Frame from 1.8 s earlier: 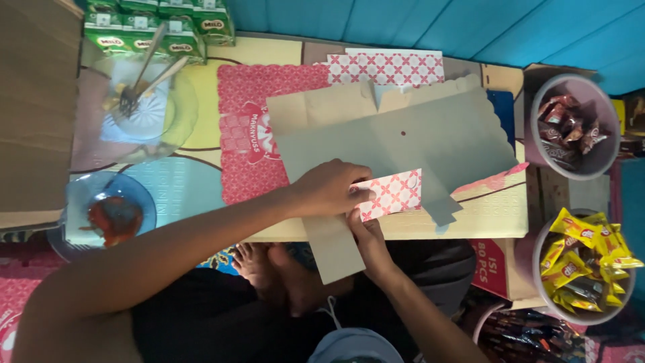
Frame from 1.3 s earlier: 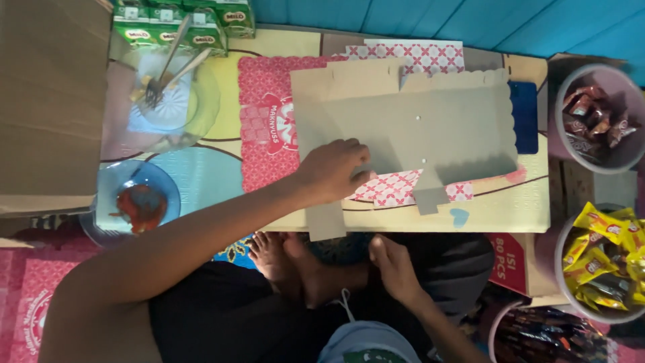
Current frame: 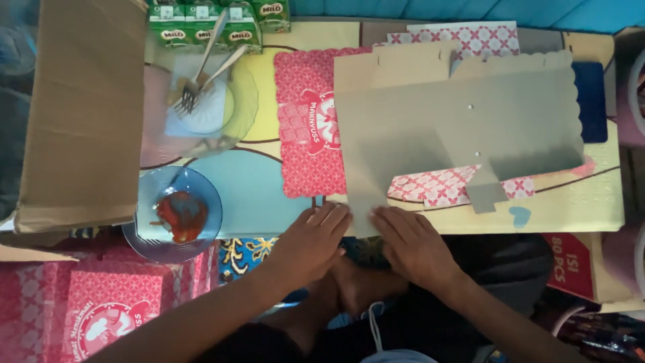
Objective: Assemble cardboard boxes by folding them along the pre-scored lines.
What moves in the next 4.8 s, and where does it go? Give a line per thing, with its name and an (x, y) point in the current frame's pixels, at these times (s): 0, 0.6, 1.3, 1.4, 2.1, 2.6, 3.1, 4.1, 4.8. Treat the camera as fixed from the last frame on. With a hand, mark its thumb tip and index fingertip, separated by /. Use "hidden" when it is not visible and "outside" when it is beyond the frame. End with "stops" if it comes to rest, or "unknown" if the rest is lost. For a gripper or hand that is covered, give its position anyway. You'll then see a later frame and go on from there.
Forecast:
left hand: (344, 251)/(352, 215) (361, 235)/(357, 175) (332, 220)/(354, 174) (335, 222)/(353, 175) (338, 220)/(353, 174) (340, 219)/(355, 174) (332, 214)/(356, 173) (376, 202)/(368, 146) (390, 198)/(368, 133)
right hand: (385, 238)/(368, 216) (393, 230)/(372, 211) (376, 229)/(357, 208) (372, 229)/(355, 209) (368, 224)/(351, 207) (379, 222)/(362, 211) (397, 232)/(372, 210) (381, 232)/(377, 224) (384, 230)/(378, 228)

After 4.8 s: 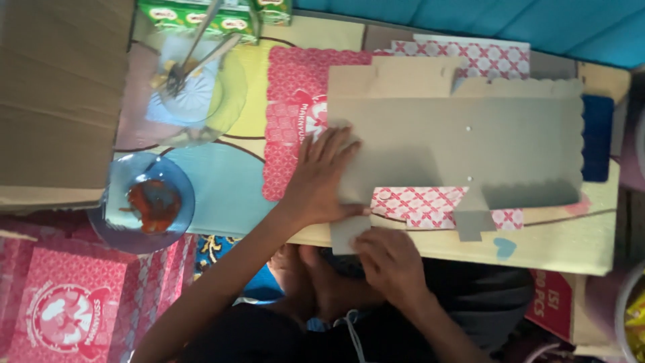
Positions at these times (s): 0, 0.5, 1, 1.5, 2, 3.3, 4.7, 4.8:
cardboard box blank with pink patterned outside: (453, 151) (452, 154) (454, 151) (448, 144) (441, 142) (444, 148) (456, 149) (456, 149)
small piece of fried food: (159, 81) (159, 81) (159, 81) (159, 81) hidden (143, 67) (212, 253) hidden
metal spoon: (195, 38) (195, 38) (195, 38) (195, 38) (214, 29) (223, 62) stops
left hand: (372, 214)/(358, 145) (370, 215)/(359, 145) (371, 207)/(361, 144) (368, 214)/(361, 152) (359, 197)/(356, 151) (366, 203)/(354, 156) (368, 185)/(366, 147) (371, 214)/(362, 144)
right hand: (362, 247)/(355, 244) (357, 245)/(350, 247) (325, 265)/(333, 251) (166, 57)/(177, 65) (189, 72)/(175, 68) (143, 66)/(143, 60) (217, 240)/(224, 236) (288, 279)/(301, 275)

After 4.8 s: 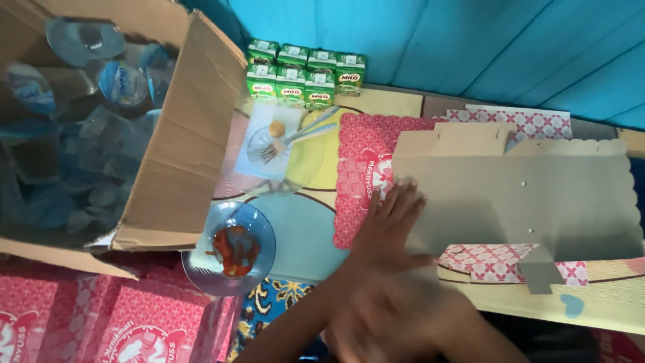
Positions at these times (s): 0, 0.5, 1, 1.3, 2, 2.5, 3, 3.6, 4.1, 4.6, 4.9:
left hand: (437, 264)/(425, 197) (432, 264)/(423, 199) (435, 260)/(425, 198) (437, 261)/(425, 198) (436, 260)/(425, 197) (429, 260)/(422, 200) (428, 259)/(424, 199) (428, 259)/(424, 199) (426, 257)/(425, 199) (424, 260)/(423, 201) (418, 260)/(423, 201)
right hand: (362, 327)/(370, 324) outside (459, 338)/(452, 334) (428, 318)/(437, 304) (444, 293)/(438, 289) (438, 284)/(435, 280) (431, 271)/(435, 269) (436, 294)/(429, 282) (435, 293)/(428, 282) (435, 293)/(429, 284) (434, 275)/(431, 267)

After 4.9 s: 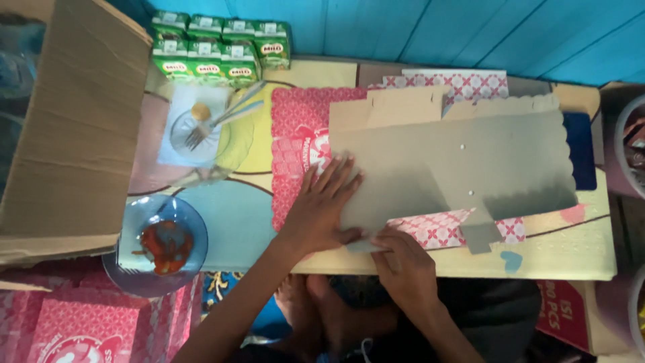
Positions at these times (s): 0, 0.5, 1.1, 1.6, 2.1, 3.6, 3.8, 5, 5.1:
cardboard box blank with pink patterned outside: (450, 169) (451, 169) (450, 169) (451, 168) (448, 167) (446, 167) (446, 165) (462, 181) (463, 190)
left hand: (363, 235)/(362, 175) (362, 236)/(363, 176) (363, 237)/(363, 177) (359, 246)/(349, 223) (358, 216)/(340, 213) (358, 221)/(342, 207) (358, 220)/(341, 208) (371, 265)/(367, 261) (381, 283)/(372, 275)
right hand: (379, 248)/(375, 241) (382, 258)/(375, 250) (383, 254)/(376, 247) (377, 237)/(391, 224) (360, 273)/(370, 242) (337, 273)/(354, 233) (333, 274)/(347, 237) (439, 261)/(463, 225) (444, 272)/(467, 233)

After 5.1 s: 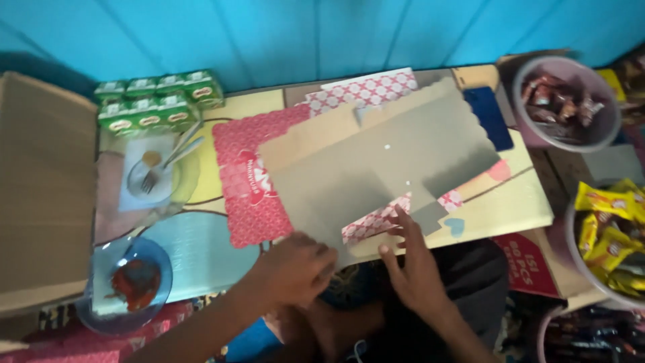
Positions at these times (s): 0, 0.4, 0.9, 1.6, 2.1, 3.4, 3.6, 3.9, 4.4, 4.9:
cardboard box blank with pink patterned outside: (383, 171) (398, 195) (418, 201) (350, 196) (360, 211) (346, 210) (344, 212) stops
left hand: (333, 270)/(325, 265) (392, 315)/(391, 292) (388, 260)/(393, 224) (333, 266)/(340, 226) (352, 281)/(349, 243) (455, 249)/(449, 204) (451, 249)/(448, 207) (451, 250)/(449, 208) stops
right hand: (383, 246)/(397, 207) (420, 279)/(421, 267) (422, 316)/(437, 293) (443, 234)/(451, 222) (461, 238)/(472, 222) (456, 185)/(448, 167) (445, 195)/(438, 194) (447, 185)/(438, 187) (449, 195)/(443, 196) (454, 187)/(444, 185)

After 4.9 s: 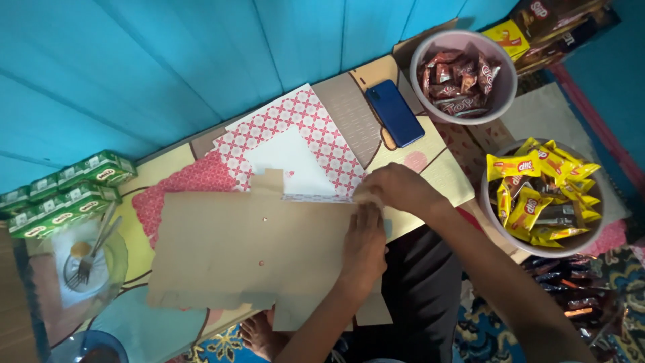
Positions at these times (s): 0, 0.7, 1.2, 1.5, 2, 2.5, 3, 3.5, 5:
cardboard box blank with pink patterned outside: (276, 244) (276, 245) (277, 245) (277, 245) (270, 250) (267, 254) (266, 253) (265, 253) (280, 258)
left hand: (384, 250)/(378, 212) (384, 255)/(382, 213) (381, 264)/(387, 212) (381, 259)/(387, 213) (317, 273)/(324, 234) (303, 285)/(305, 232) (304, 283)/(307, 232) (303, 282)/(305, 229) (304, 295)/(322, 244)
right hand: (371, 191)/(364, 190) (380, 190)/(376, 188) (374, 205)/(376, 203) (378, 198)/(377, 200) (370, 212)/(366, 201) (345, 251)/(361, 217) (325, 240)/(355, 203) (326, 246)/(354, 206) (389, 250)/(387, 253)

